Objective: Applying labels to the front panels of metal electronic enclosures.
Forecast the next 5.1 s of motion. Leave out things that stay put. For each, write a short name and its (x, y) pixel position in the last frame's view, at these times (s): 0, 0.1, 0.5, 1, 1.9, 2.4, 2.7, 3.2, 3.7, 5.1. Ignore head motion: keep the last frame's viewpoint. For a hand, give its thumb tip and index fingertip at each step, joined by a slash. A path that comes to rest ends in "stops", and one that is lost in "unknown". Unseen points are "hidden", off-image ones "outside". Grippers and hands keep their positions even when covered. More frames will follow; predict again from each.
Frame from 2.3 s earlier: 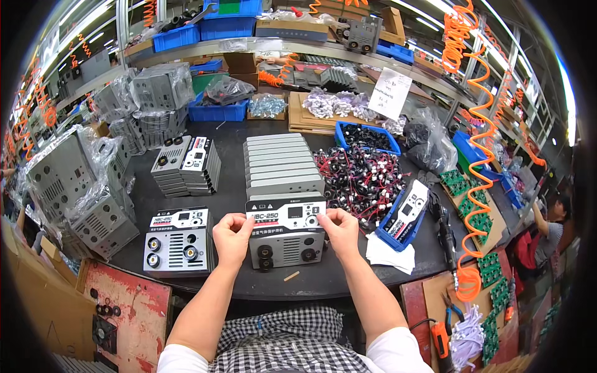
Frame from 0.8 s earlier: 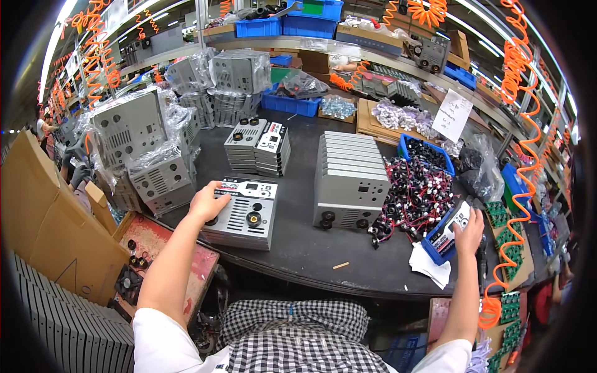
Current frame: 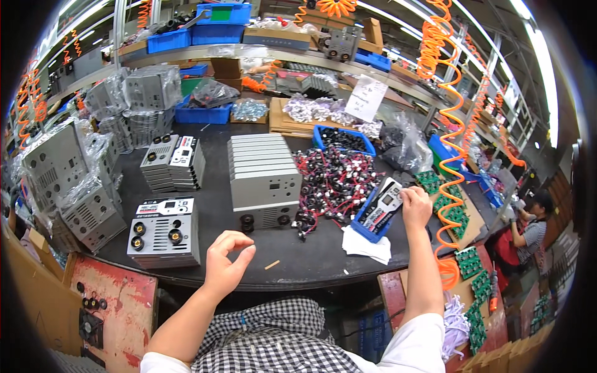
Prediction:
printed NBC-250 label: (382, 205) (381, 207) (301, 244) (288, 248) (260, 230) (265, 224) (290, 240) (268, 217) (266, 194) (267, 205)
white label backing sheet: hidden hidden hidden hidden (353, 253) (362, 243) (367, 246) stops
left hand: (252, 249)/(250, 243) (258, 252)/(257, 245) (300, 296)/(292, 251) (279, 296)/(275, 249) (214, 232)/(221, 235) (238, 251)/(243, 248) (290, 272)/(282, 262) (231, 215)/(233, 218) (238, 202)/(235, 205) (242, 215)/(231, 214)
right hand: (403, 193)/(405, 192) (401, 198)/(403, 203) (283, 266)/(283, 260) (269, 268)/(273, 269) (373, 262)/(369, 254) (386, 248)/(391, 241) (291, 269)/(295, 263) (305, 224)/(308, 225) (298, 196)/(303, 198) (300, 206)/(307, 210)

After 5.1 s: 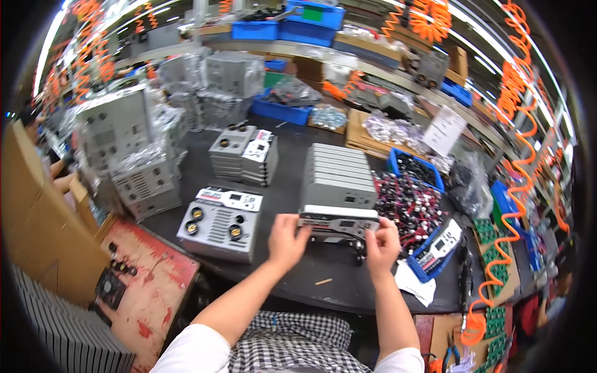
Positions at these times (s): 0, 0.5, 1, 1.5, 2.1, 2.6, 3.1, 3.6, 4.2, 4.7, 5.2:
grey metal front panel: (338, 225) (276, 218) (223, 215) (221, 213) (218, 232) (211, 193) (241, 107) (245, 114) stops
stack of labelled metal panels: (221, 230) (221, 230) (221, 230) (221, 230) (220, 237) (213, 195) (239, 121) (243, 128) stops
row of unlabelled grey metal panels: (339, 179) (339, 179) (339, 179) (339, 179) (339, 179) (339, 179) (339, 179) (339, 179) (336, 186) (318, 200) (319, 221)
grey metal front panel: (340, 196) (340, 196) (340, 196) (340, 196) (340, 196) (340, 196) (340, 196) (340, 196) (334, 213) (306, 229) (310, 250)
printed NBC-250 label: (338, 222) (288, 186) (228, 193) (223, 194) (230, 209) (242, 185) (264, 112) (265, 120) stops
left hand: (308, 225)/(297, 221) (253, 180)/(248, 185) (221, 205)/(206, 184) (192, 206)/(172, 191) (194, 265)/(191, 254) (177, 199)/(184, 179) (217, 96)/(228, 103) (210, 104)/(227, 114) (285, 157)/(299, 165) (289, 174)/(308, 184) (274, 197)/(287, 201)
right hand: (369, 231)/(375, 236) (341, 218)/(352, 209) (334, 219)/(343, 211) (279, 214)/(280, 202) (250, 218)/(259, 212) (250, 217)/(263, 199) (258, 129)/(272, 134) (258, 138)/(275, 137) (350, 220)/(371, 201) (326, 237)/(357, 218) (337, 265)/(354, 246)

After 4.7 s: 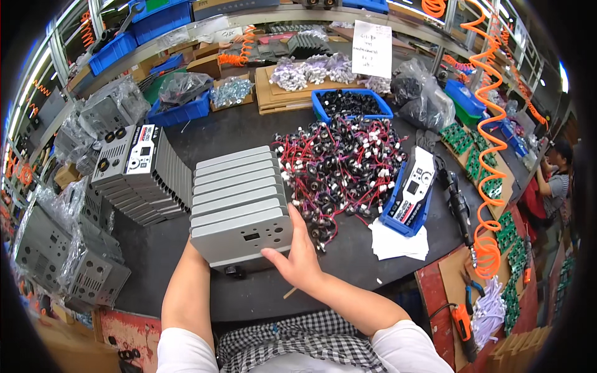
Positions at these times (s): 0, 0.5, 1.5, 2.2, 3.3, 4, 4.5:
row of unlabelled grey metal panels: (240, 207) (250, 231) (251, 241) stops
grey metal front panel: (244, 244) (257, 271) (259, 277) stops
left hand: (197, 191)/(227, 188) (194, 228)/(212, 221) (218, 279)/(217, 274) (216, 284)/(220, 283) (207, 284)/(215, 279) (210, 292)/(217, 281) (215, 294)/(220, 292)
right hand: (265, 249)/(292, 207) (293, 274)/(305, 241) (289, 307)/(293, 297) (295, 308)/(303, 306) (382, 292)/(383, 284) (297, 313)/(312, 281) (414, 183)/(425, 160)

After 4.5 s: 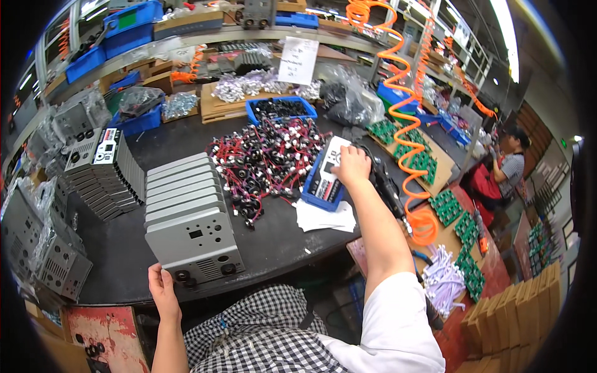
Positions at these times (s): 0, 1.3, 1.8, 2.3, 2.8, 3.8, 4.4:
printed NBC-250 label: (329, 169) (248, 274) (243, 274) (248, 271) (244, 274) (213, 272) (186, 266)
white label backing sheet: hidden hidden hidden hidden hidden (244, 267) (327, 214)
left hand: (163, 269)/(167, 268) (246, 357)/(231, 284) (216, 350)/(217, 278) (226, 314)/(225, 276) (214, 320)/(228, 271) (178, 279)/(186, 284) (157, 308)/(166, 298)
right hand: (335, 168)/(343, 147) (224, 317)/(226, 302) (215, 316)/(224, 310) (225, 300)/(231, 297) (233, 299)/(235, 299) (262, 268)/(254, 261) (353, 216)/(351, 209)

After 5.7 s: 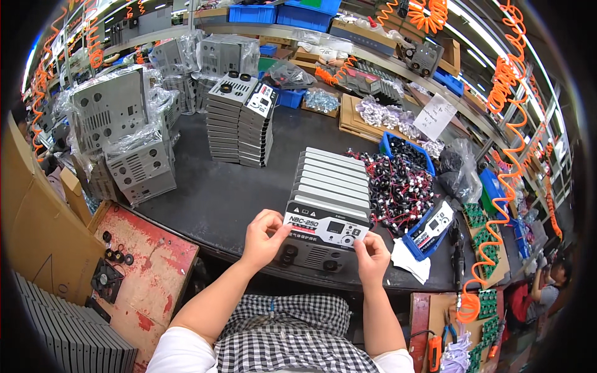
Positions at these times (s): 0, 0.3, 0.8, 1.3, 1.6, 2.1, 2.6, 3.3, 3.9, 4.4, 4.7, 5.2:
row of unlabelled grey metal panels: (330, 194) (330, 194) (330, 194) (330, 194) (330, 194) (325, 198) (328, 205) stops
grey metal front panel: (322, 241) (322, 241) (322, 237) (322, 243) (293, 252) (223, 207) (228, 209) stops
printed NBC-250 label: (326, 227) (325, 224) (325, 224) (325, 231) (297, 246) (228, 189) (234, 190) stops
printed NBC-250 label: (432, 227) (432, 227) (432, 227) (432, 227) (432, 227) (432, 227) (432, 227) (432, 227) (433, 225) (436, 225) (405, 239) (367, 266)
left hand: (289, 227)/(280, 231) (288, 225)/(279, 231) (286, 224)/(277, 230) (286, 226)/(272, 232) (255, 237)/(254, 234) (209, 194)/(193, 178) (287, 230)/(279, 230) (279, 233)/(276, 232) (275, 237)/(270, 232) (275, 235)/(272, 232) (319, 272)/(322, 254) (339, 325)/(343, 263)
right hand: (356, 241)/(359, 246) (355, 239)/(359, 244) (354, 238)/(357, 243) (351, 244)/(362, 253) (331, 260)/(347, 260) (339, 242)/(349, 240) (337, 254)/(345, 253) (433, 231)/(447, 214) (442, 220)/(450, 216) (455, 216)/(457, 219) (419, 249)/(418, 250) (327, 288)/(330, 285)

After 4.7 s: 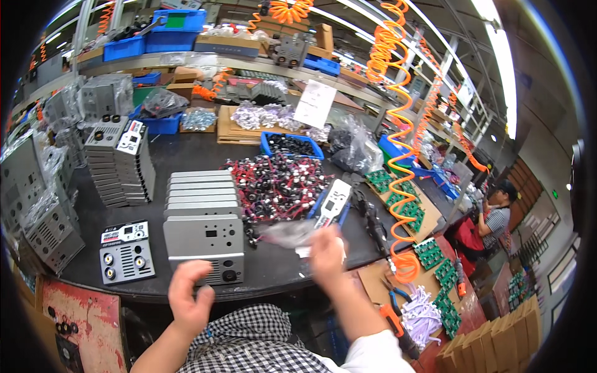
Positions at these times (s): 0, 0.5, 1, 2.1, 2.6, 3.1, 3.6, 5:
printed NBC-250 label: (291, 233) (253, 271) (250, 271) (249, 278) (251, 279) (251, 277) (250, 277) (228, 284)
left hand: (213, 289)/(209, 271) (237, 335)/(232, 274) (239, 337)/(232, 276) (230, 322)/(236, 276) (231, 323)/(239, 278) (227, 318)/(239, 278) (226, 319)/(239, 279) (205, 287)/(207, 290)
right hand: (315, 238)/(315, 239) (227, 301)/(230, 298) (228, 302)/(233, 301) (237, 295)/(236, 298) (236, 296)/(240, 300) (238, 294)/(238, 299) (236, 297)/(240, 301) (243, 283)/(250, 288)

